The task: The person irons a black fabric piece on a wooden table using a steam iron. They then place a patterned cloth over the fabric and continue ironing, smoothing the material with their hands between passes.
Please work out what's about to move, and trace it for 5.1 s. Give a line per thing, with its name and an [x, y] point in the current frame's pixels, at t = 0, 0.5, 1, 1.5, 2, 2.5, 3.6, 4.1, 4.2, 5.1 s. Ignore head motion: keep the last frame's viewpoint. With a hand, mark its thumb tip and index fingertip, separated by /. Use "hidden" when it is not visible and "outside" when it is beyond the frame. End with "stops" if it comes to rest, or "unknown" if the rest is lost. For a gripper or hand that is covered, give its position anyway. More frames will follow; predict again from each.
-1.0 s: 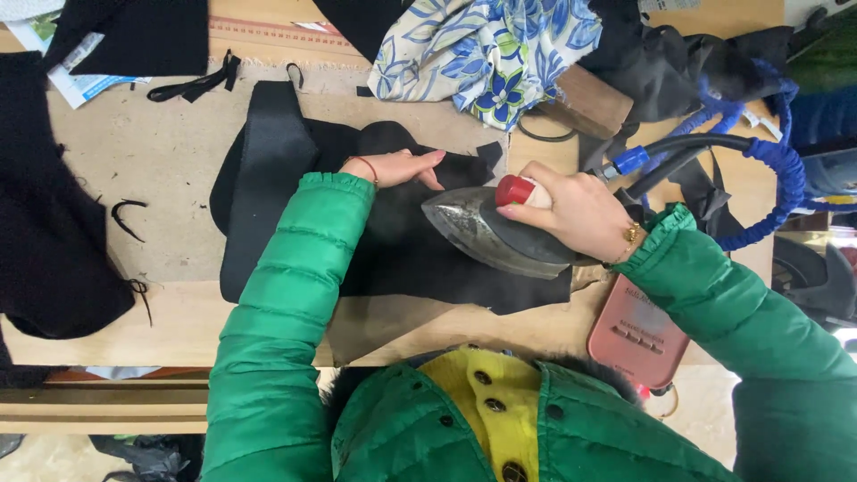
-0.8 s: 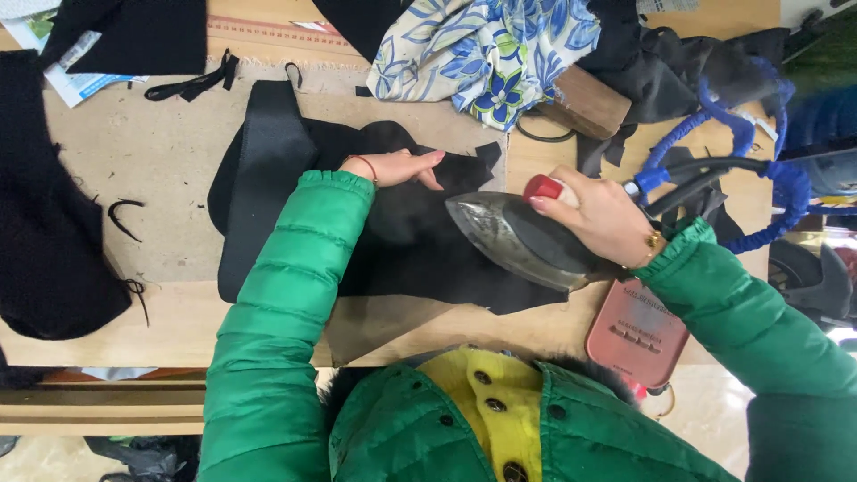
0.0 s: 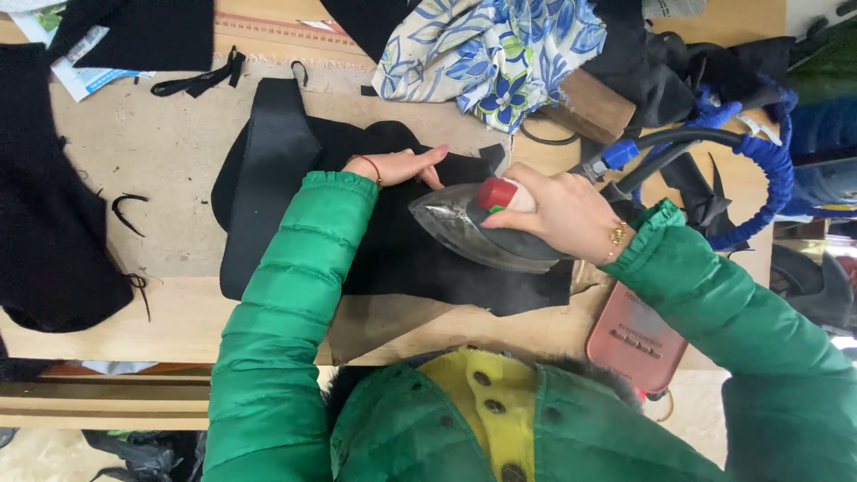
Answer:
steam iron with red handle: [502, 225] [549, 242] [525, 233] [537, 236] [542, 239] [540, 243] [682, 339] [689, 354] stops
left hand: [450, 148]/[446, 194] [449, 146]/[445, 193] [448, 146]/[446, 194] [448, 145]/[446, 193] [449, 146]/[446, 193] [449, 146]/[446, 191] [439, 178]/[428, 181] [432, 235]/[419, 191] [430, 238]/[418, 193] [369, 269]/[357, 226]
right hand: [486, 222]/[503, 186] [538, 223]/[558, 208] [515, 215]/[533, 196] [530, 212]/[548, 197] [544, 204]/[555, 197] [543, 205]/[554, 201] [705, 307]/[699, 309] [497, 228]/[486, 193] [471, 217]/[465, 184] [475, 319]/[481, 280]

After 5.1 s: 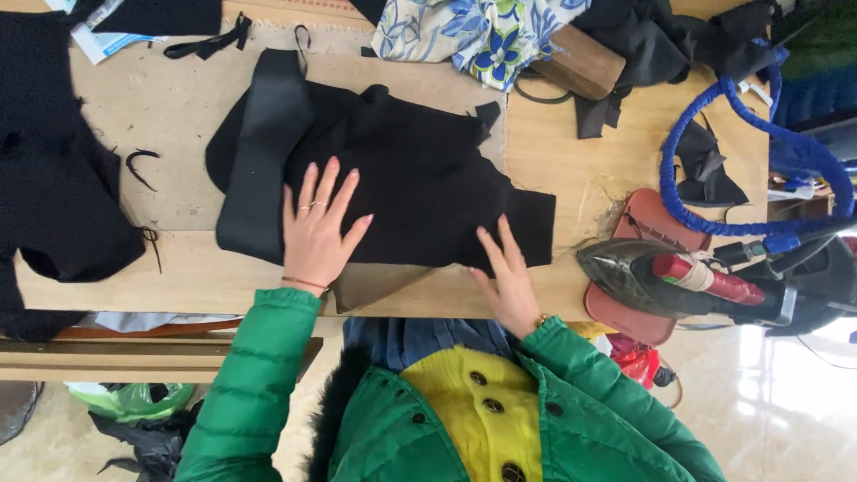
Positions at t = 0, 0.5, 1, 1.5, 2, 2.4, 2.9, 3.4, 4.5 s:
steam iron with red handle: [676, 280] [676, 280] [676, 280] [676, 280] [663, 279] [662, 279] [508, 222] [452, 207] [476, 197]
black fabric garment piece: [375, 174] [358, 190] [355, 192] [347, 186] [340, 185] stops
left hand: [369, 217]/[357, 173] [412, 256]/[396, 206] [447, 252]/[442, 200] [407, 235]/[403, 184] [426, 298]/[437, 256] [426, 294]/[437, 277] [409, 301]/[396, 267] [405, 304]/[388, 268] [407, 306]/[384, 269]
right hand: [473, 269]/[477, 229] [477, 268]/[478, 237] [529, 229]/[530, 202] [508, 233]/[516, 204] [618, 280]/[648, 230] [660, 287]/[663, 254] [523, 221]/[534, 189] [468, 206]/[484, 176] [486, 177]/[511, 157]

